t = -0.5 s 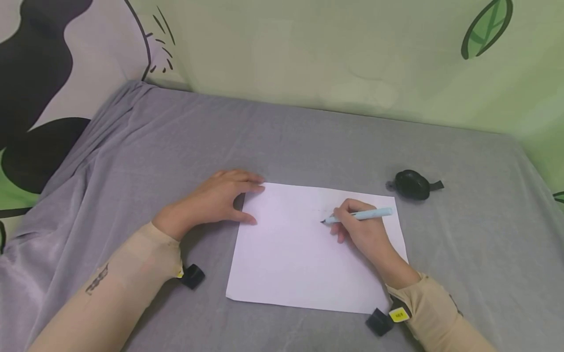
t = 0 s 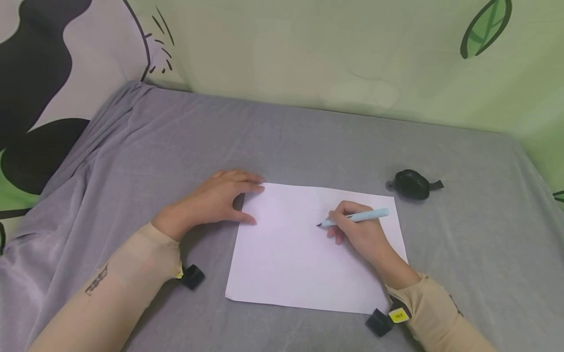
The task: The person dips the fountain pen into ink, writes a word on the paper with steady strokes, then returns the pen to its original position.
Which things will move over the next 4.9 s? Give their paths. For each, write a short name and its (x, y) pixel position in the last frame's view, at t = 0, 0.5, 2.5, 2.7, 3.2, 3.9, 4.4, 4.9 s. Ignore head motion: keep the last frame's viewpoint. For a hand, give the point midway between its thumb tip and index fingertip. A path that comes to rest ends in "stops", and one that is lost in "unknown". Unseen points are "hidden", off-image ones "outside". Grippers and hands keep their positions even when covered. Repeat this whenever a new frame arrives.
light blue fountain pen: (354, 218) (352, 219) (368, 208) (366, 209) (364, 209) (366, 212) (369, 213) (374, 215)
right hand: (324, 216) (322, 218) (335, 205) (334, 206) (331, 207) (334, 209) (337, 211) (342, 212)

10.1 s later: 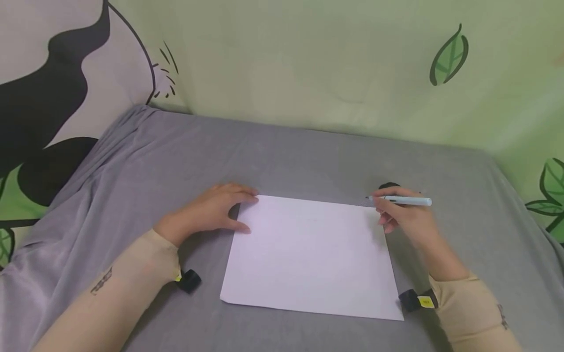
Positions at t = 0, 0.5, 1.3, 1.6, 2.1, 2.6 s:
light blue fountain pen: (400, 199) (422, 192) (426, 200) (423, 205) (422, 209) (419, 211)
right hand: (363, 195) (397, 184) (403, 199) (399, 206) stops

